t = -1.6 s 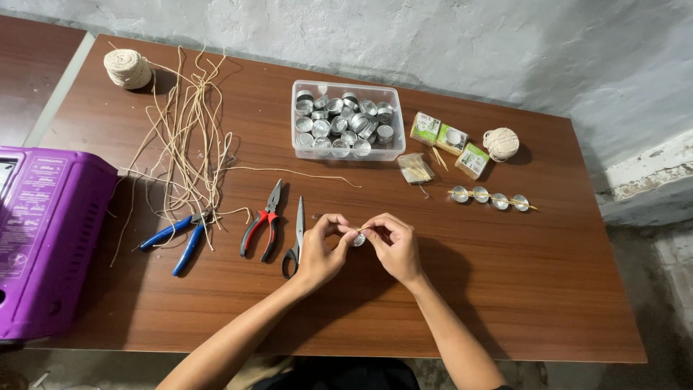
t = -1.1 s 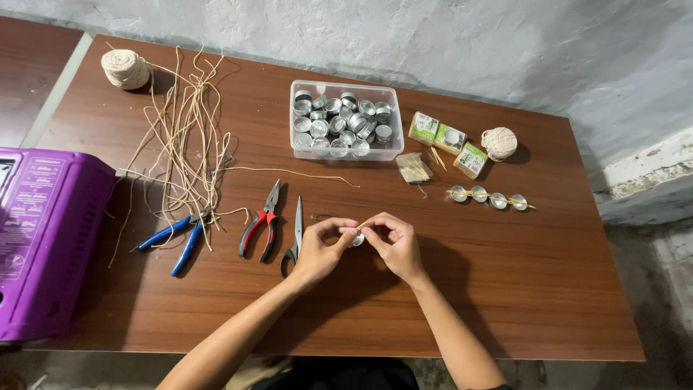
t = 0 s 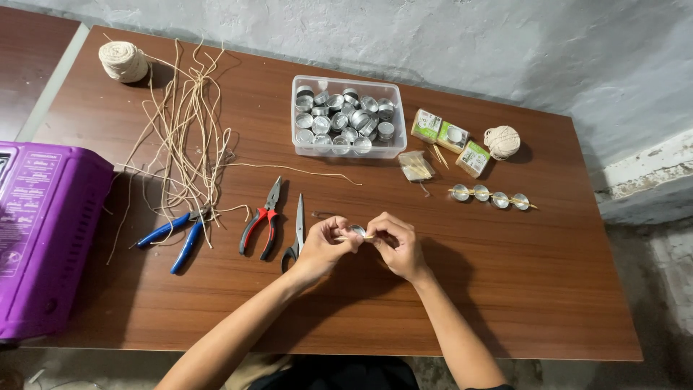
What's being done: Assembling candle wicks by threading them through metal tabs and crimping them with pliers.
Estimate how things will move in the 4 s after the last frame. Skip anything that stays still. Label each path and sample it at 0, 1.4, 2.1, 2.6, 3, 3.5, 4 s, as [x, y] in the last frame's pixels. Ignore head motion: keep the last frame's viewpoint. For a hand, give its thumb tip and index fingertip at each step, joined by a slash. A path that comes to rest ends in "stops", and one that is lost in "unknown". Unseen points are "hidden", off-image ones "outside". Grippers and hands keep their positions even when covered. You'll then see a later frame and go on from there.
thin wooden stick wick holder: [357, 237] [364, 229] [365, 229] [367, 231] [367, 244] [369, 257] [359, 230]
left hand: [361, 241]/[347, 232] [361, 234]/[365, 227] [362, 235]/[368, 226] [360, 236]/[363, 232] [359, 249]/[363, 248] [360, 259]/[362, 260] [350, 236]/[357, 238]
right hand: [365, 233]/[366, 238] [368, 230]/[367, 229] [365, 230]/[364, 230] [368, 232]/[368, 231] [371, 239]/[371, 243] [371, 246]/[377, 244] [366, 237]/[368, 235]

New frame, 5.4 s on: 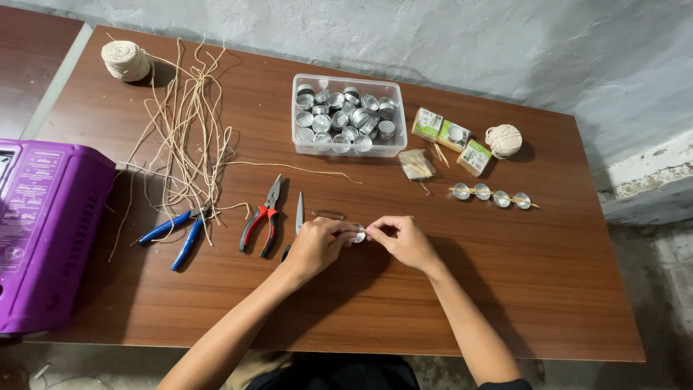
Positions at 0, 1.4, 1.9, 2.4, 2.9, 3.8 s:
thin wooden stick wick holder: [362, 231] [367, 256] [353, 230] [360, 233] [364, 234] [360, 238]
left hand: [355, 236]/[357, 231] [357, 255]/[359, 259] [350, 236]/[353, 236] [353, 234]/[358, 237] stops
right hand: [369, 230]/[365, 231] [363, 249]/[367, 252] [354, 234]/[362, 234] [365, 239]/[366, 235] [362, 233]/[363, 239] [364, 242]/[361, 244]

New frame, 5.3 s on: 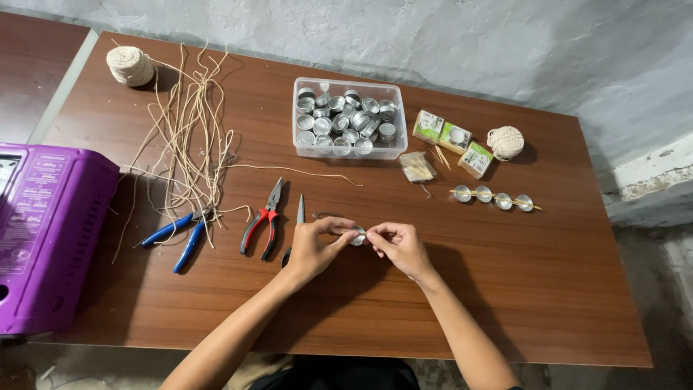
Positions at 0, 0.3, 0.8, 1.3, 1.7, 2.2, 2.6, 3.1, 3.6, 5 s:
red and black needle-nose pliers: [267, 214] [267, 214] [267, 214] [265, 217] [266, 214] [358, 215] [379, 216] [379, 215] [375, 219] [374, 223]
thin wooden stick wick holder: [362, 233] [361, 234] [308, 195] [243, 192] [250, 178] [303, 169] [359, 179] [358, 184] stops
left hand: [356, 236]/[356, 222] [359, 236]/[357, 225] [301, 198]/[295, 188] [240, 196]/[233, 185] [246, 184]/[240, 173] [291, 168]/[299, 162] [350, 182]/[351, 174] [355, 187]/[356, 180] [352, 186]/[352, 179] [349, 186]/[347, 178]
right hand: [368, 235]/[365, 235] [366, 237]/[364, 235] [315, 275]/[311, 258] [247, 254]/[253, 234] [262, 247]/[281, 226] [374, 236]/[371, 245] [387, 242]/[384, 248] [388, 239]/[385, 248] [382, 239]/[377, 246] [381, 240]/[368, 239]

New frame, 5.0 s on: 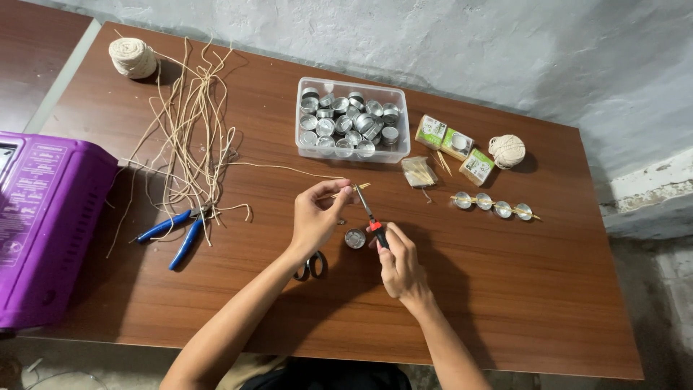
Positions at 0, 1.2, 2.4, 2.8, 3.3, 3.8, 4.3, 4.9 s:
left hand: [351, 189]/[349, 181] [348, 183]/[348, 178] [352, 187]/[353, 194] [352, 188]/[352, 194] [352, 185]/[351, 194] [349, 184]/[348, 192] [349, 185]/[349, 193] [353, 191]/[354, 189]
right hand: [381, 244]/[367, 242] [383, 247]/[382, 258] [380, 247]/[377, 255] [378, 246]/[375, 254] stops

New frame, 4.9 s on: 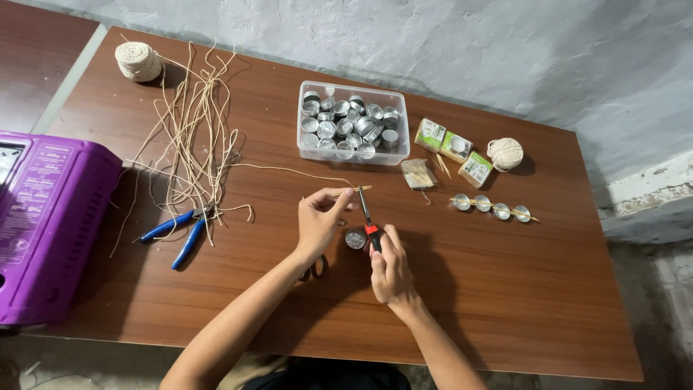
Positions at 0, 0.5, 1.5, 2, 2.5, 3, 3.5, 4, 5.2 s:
left hand: [354, 191]/[354, 190] [354, 191]/[354, 192] [356, 191]/[356, 193] [339, 184]/[340, 191] [344, 185]/[343, 181] [349, 187]/[347, 187] [353, 191]/[352, 192] [358, 197]/[352, 191] [355, 197]/[354, 204]

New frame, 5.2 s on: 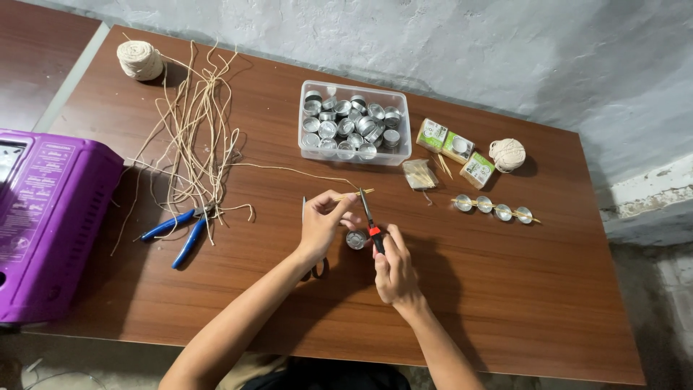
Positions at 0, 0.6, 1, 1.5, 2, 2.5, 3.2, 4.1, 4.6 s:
red and black needle-nose pliers: [374, 231] [376, 231] [378, 230] [403, 217] [400, 216] [349, 236] [241, 258] [242, 250] [244, 245]
thin wooden stick wick holder: [358, 193] [359, 195] [359, 195] [340, 195] [344, 217] [344, 219] [343, 222] [354, 212] [370, 210]
left hand: [357, 197]/[356, 203] [358, 197]/[357, 203] [358, 198]/[357, 203] [339, 201]/[333, 193] [343, 228]/[339, 211] [363, 259]/[358, 224] [249, 275]/[228, 249] [264, 260]/[230, 237] [259, 260]/[240, 233]
right hand: [376, 253]/[375, 258] [378, 251]/[377, 255] [381, 249]/[378, 254] [403, 240]/[399, 242] [401, 238]/[395, 236] [344, 269]/[346, 262] [365, 239]/[364, 233] [358, 215]/[361, 219] [370, 214]/[382, 223]

